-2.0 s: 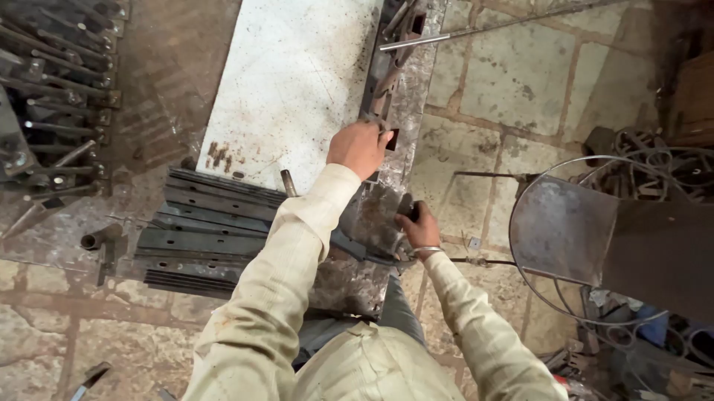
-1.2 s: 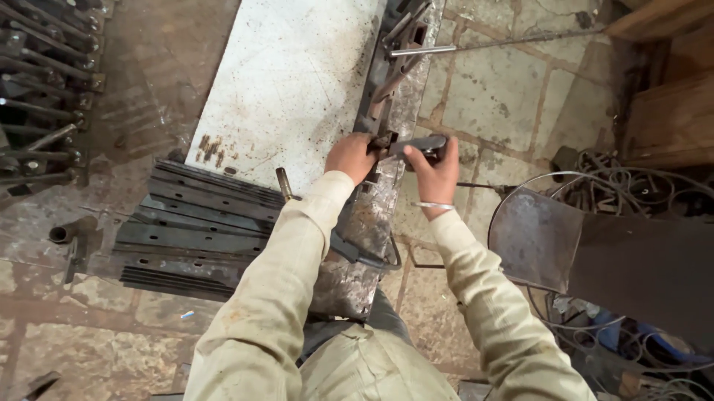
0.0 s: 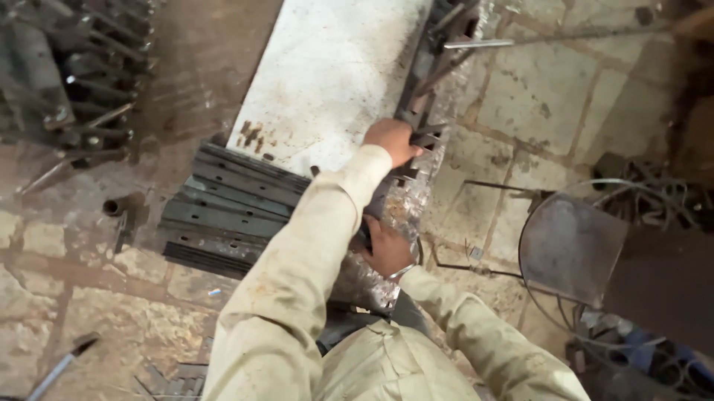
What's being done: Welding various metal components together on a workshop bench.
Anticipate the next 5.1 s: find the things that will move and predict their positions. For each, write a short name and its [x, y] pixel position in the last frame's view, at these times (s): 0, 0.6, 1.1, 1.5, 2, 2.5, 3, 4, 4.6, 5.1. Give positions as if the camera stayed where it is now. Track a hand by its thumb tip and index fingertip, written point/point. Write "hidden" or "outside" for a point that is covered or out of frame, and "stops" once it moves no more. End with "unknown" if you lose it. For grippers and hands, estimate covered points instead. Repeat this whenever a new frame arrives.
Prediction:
welding torch with black cable: [365, 232] [442, 278] [429, 223] [421, 215] [421, 211] [425, 211] [419, 209] [468, 282] [292, 152] [335, 124]
left hand: [420, 151]/[405, 143] [424, 153]/[408, 133] [430, 151]/[415, 134] [428, 153]/[413, 133] [430, 156]/[414, 138] [428, 156]/[414, 135] [425, 156]/[410, 135] [423, 145]/[408, 130] [308, 172]/[287, 197] [349, 118]/[328, 149]
right hand: [358, 246]/[368, 216] [432, 301]/[446, 275] [423, 239]/[427, 243] [416, 225]/[415, 233] [414, 218]/[417, 227] [414, 218]/[413, 230] [407, 217]/[413, 226] [464, 312]/[469, 299] [284, 197]/[326, 173] [303, 151]/[337, 156]

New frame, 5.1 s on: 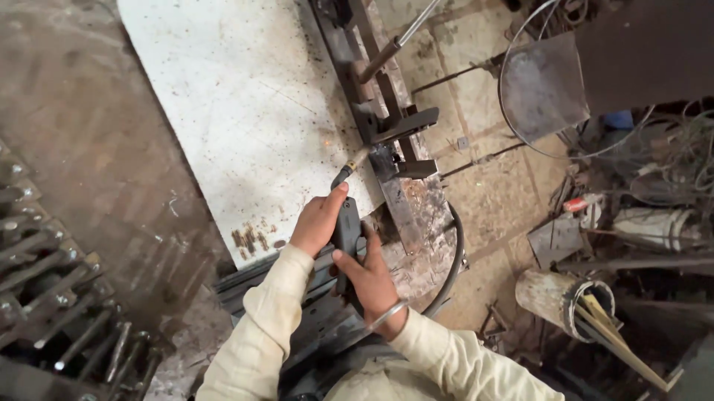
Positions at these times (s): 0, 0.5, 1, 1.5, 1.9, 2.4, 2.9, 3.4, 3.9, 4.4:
welding torch with black cable: [345, 209] [345, 199] [350, 198] [350, 200] [350, 201] [354, 204] [358, 204] [361, 205] [372, 207] [382, 208]
left hand: [343, 185]/[340, 219] [354, 186]/[343, 209] [360, 183]/[341, 205] [360, 186]/[350, 203] [361, 187]/[347, 210] [363, 191]/[350, 212] [367, 191]/[360, 208] [371, 193]/[366, 207] [380, 196]/[375, 210] [394, 197]/[387, 210]
right hand: [337, 254]/[358, 224] [340, 235]/[354, 216] [345, 229]/[357, 217] [347, 230]/[353, 216] [345, 231]/[356, 214] [351, 239]/[362, 221] [359, 239]/[367, 222] [367, 241]/[371, 222] [387, 243]/[385, 226] [410, 243]/[401, 222]

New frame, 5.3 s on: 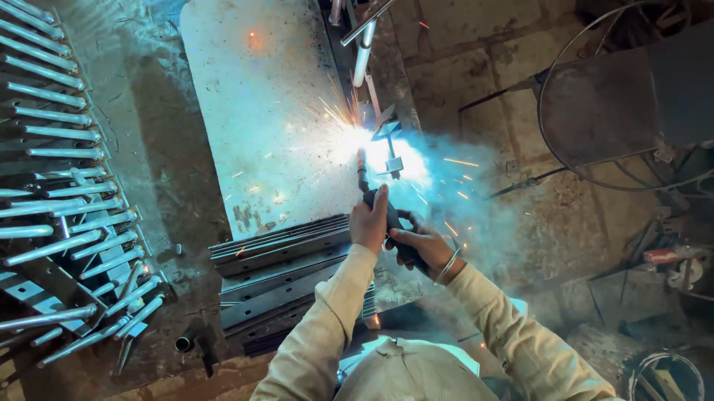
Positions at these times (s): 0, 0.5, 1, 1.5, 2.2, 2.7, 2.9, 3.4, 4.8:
welding torch with black cable: [373, 200] [375, 202] [376, 203] [377, 203] [383, 206] [430, 248] [469, 229] [436, 206] [431, 192]
left hand: [385, 188]/[380, 208] [388, 189]/[385, 204] [388, 189]/[388, 197] [389, 190]/[386, 206] [389, 195]/[387, 200] [442, 273]/[436, 272] [445, 252]/[437, 257] [440, 233]/[426, 210] [449, 230]/[428, 200]
right hand: [395, 231]/[392, 215] [397, 232]/[395, 215] [398, 233]/[396, 214] [399, 231]/[395, 215] [402, 236]/[402, 211] [443, 281]/[451, 253] [471, 256]/[471, 242] [448, 224]/[453, 234] [443, 212]/[436, 197]

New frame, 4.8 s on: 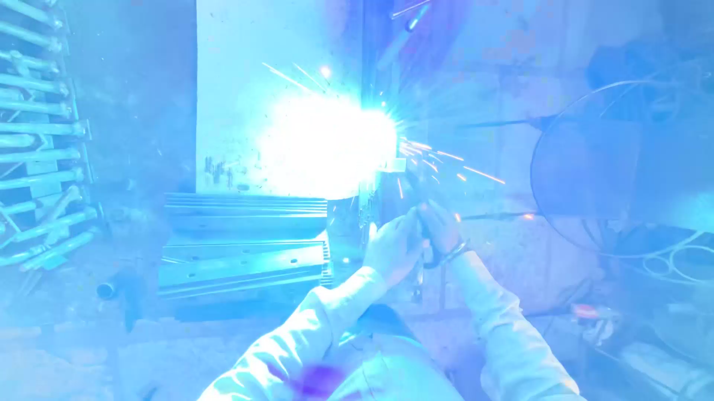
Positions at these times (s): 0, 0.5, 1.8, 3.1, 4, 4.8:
welding torch with black cable: [417, 200] [419, 199] [418, 197] [414, 196] [417, 205] [494, 292]
left hand: [425, 243]/[413, 208] [424, 246]/[412, 208] [426, 244]/[412, 209] [425, 246]/[409, 217] [418, 256]/[407, 224] [414, 341]/[405, 308]
right hand: [423, 223]/[420, 207] [421, 207]/[415, 217] [423, 206]/[416, 212] [420, 209]/[416, 217] [424, 220]/[417, 219] [488, 326]/[478, 308]

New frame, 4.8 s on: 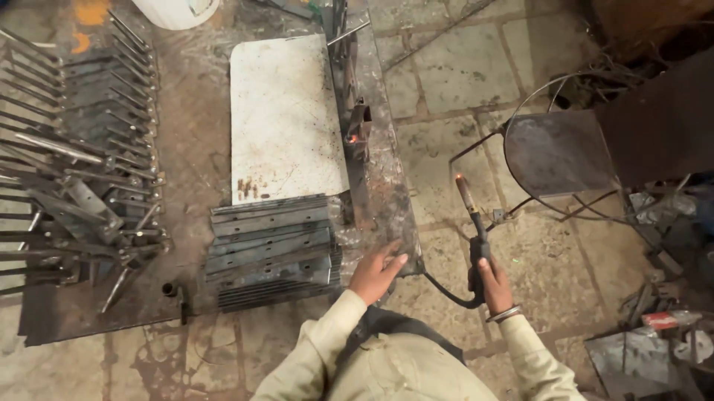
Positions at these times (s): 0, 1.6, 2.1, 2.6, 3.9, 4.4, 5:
welding torch with black cable: [479, 232] hidden hidden hidden [315, 54] [318, 62] [312, 65]
left hand: [404, 258]/[396, 243] [451, 129]/[438, 138] [410, 82]/[417, 100] [391, 46]/[409, 63] outside stops

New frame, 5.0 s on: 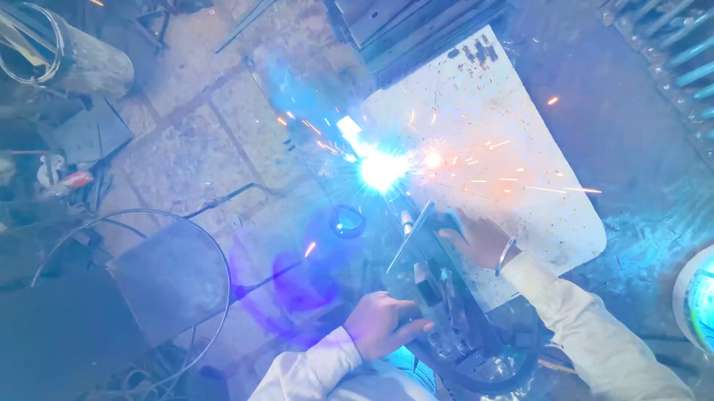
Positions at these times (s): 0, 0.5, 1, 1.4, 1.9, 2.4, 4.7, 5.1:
left hand: [431, 329]/[412, 327] [428, 326]/[414, 331] [429, 329]/[414, 326] [429, 330]/[412, 327] [428, 331]/[407, 329] [428, 331]/[410, 328] [368, 307]/[368, 292] [355, 321]/[362, 296]

